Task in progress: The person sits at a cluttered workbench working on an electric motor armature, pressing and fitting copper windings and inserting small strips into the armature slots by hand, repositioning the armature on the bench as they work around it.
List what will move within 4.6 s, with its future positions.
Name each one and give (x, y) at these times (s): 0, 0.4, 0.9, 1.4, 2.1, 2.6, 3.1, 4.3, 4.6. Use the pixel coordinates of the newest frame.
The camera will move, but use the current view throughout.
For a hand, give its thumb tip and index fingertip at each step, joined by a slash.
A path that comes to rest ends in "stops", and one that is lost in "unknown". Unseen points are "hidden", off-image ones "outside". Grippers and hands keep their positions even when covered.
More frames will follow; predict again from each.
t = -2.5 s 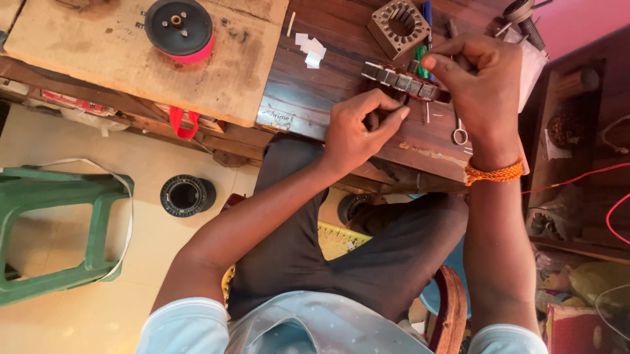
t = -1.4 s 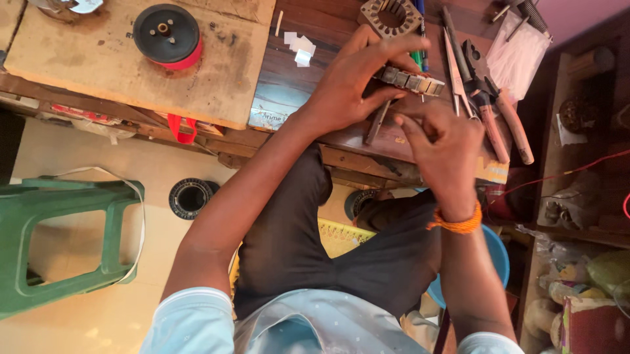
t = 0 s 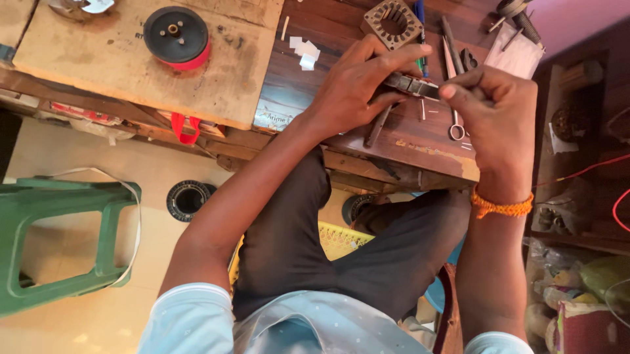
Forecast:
left hand: (402, 99)/(424, 46) (397, 109)/(415, 90) (394, 103)/(383, 101) (395, 96)/(398, 82) (387, 118)/(403, 106) (394, 102)/(377, 105) (404, 102)/(422, 76) (390, 119)/(398, 111) (393, 109)/(382, 108)
right hand: (443, 91)/(446, 90) (403, 122)/(406, 117) (420, 93)/(426, 86) (438, 63)/(441, 61) (403, 133)/(407, 127) (422, 66)/(425, 62) (453, 82)/(452, 81) (418, 138)/(416, 132) (421, 103)/(427, 97)

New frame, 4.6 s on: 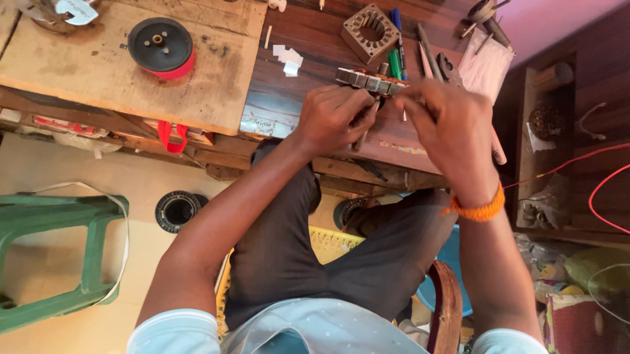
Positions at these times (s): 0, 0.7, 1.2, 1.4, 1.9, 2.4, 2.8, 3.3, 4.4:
motor armature with copper windings and shaft: (374, 84) (382, 85) (397, 90) (394, 90) (394, 90) (384, 88) (374, 84) (391, 89) (380, 89)
left hand: (375, 108)/(364, 107) (376, 100)/(371, 100) (391, 103)/(402, 70) (391, 104)/(400, 72) (388, 105)/(398, 73) (375, 121)/(385, 113) (378, 105)/(365, 106) (387, 108)/(397, 86) (381, 115)/(380, 110)
right hand: (401, 100)/(406, 95) (417, 63)/(419, 60) (428, 100)/(431, 98) (411, 109)/(416, 106) (432, 85)/(431, 87) (391, 135)/(393, 129) (399, 83)/(404, 77) (421, 66)/(422, 68) (403, 139)/(405, 131)

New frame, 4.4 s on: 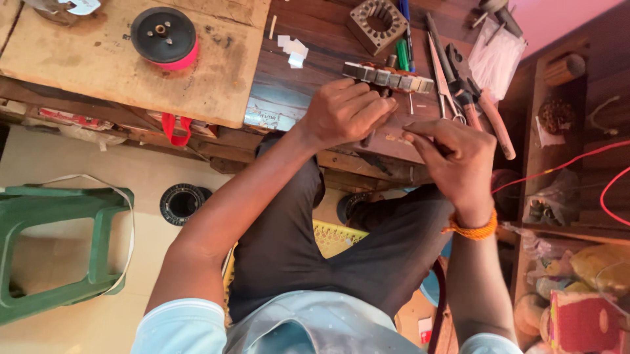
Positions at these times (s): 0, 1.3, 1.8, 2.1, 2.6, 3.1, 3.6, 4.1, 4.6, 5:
left hand: (388, 107)/(387, 102) (394, 91)/(403, 57) (386, 101)/(388, 97) (383, 93)/(371, 95) (376, 89)/(366, 92) (392, 94)/(395, 59) (385, 101)/(378, 97) (375, 87)/(362, 89) (393, 96)/(393, 62) (393, 96)/(391, 71)
right hand: (410, 131)/(412, 124) (406, 111)/(410, 106) (408, 119)/(410, 113) (396, 61)/(402, 54) (399, 54)/(403, 52) (413, 94)/(416, 95) (399, 128)/(398, 120) (394, 53)/(396, 49) (414, 92)/(418, 91) (417, 95)/(423, 93)

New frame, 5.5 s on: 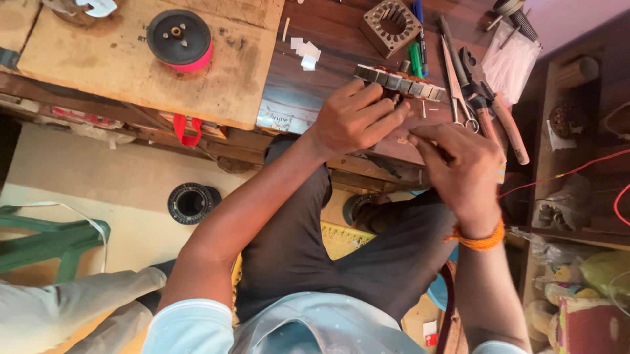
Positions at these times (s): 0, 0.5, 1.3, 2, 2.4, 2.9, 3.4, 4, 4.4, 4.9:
motor armature with copper windings and shaft: (400, 85) (396, 82) (410, 91) (393, 82) (410, 90) (414, 92) (415, 92) (414, 83) (404, 77) (404, 77)
left hand: (399, 112)/(402, 105) (394, 97)/(380, 99) (403, 109)/(416, 99) (391, 100)/(377, 100) (402, 103)/(414, 74) (405, 103)/(412, 78) (405, 100)/(415, 77) (396, 98)/(407, 81) (380, 71)/(375, 37) (363, 44)/(362, 36)
right hand: (417, 136)/(418, 131) (414, 60)/(419, 57) (419, 115)/(423, 111) (407, 62)/(416, 59) (439, 82)/(442, 82) (437, 99)/(442, 96) (426, 118)/(427, 110) (415, 120)/(415, 106) (409, 119)/(407, 112) (414, 118)/(411, 114)

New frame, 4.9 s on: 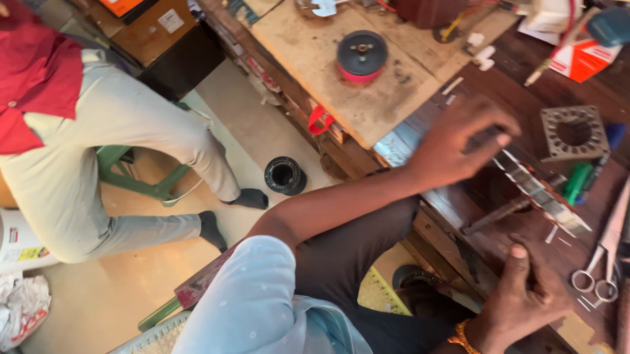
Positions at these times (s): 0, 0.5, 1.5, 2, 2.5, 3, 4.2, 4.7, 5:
left hand: (506, 139)/(510, 131) (466, 130)/(471, 124) (478, 256)/(490, 247) (491, 221)/(492, 225) (522, 263)/(524, 256) (501, 225)/(501, 224) (407, 128)/(407, 102) (435, 178)/(445, 168) (435, 200)/(445, 194)
right hand: (518, 244)/(519, 238) (499, 255)/(503, 249) unknown

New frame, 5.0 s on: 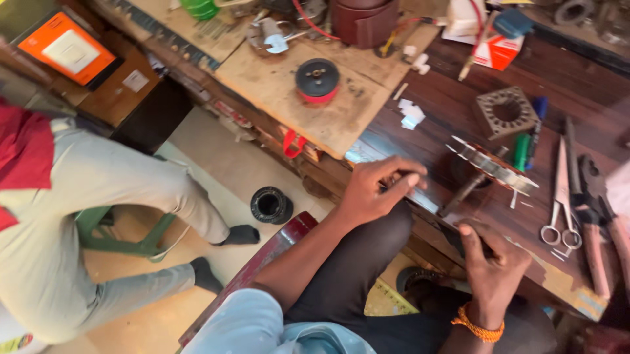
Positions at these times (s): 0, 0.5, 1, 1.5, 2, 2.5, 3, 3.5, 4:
left hand: (417, 179)/(424, 172) (433, 223)/(443, 216) (432, 229)/(443, 217) (436, 217)/(446, 205) (434, 225)/(445, 209) (427, 224)/(439, 211) (434, 243)/(452, 219) (448, 201)/(491, 201) (461, 194)/(484, 188)
right hand: (464, 227)/(468, 225) (465, 231)/(469, 227) (460, 238)/(462, 236) (458, 234)/(465, 238) (479, 237)/(475, 225) (448, 234)/(455, 240) (463, 238)/(466, 246) (455, 247)/(458, 248) (453, 252)/(461, 255)

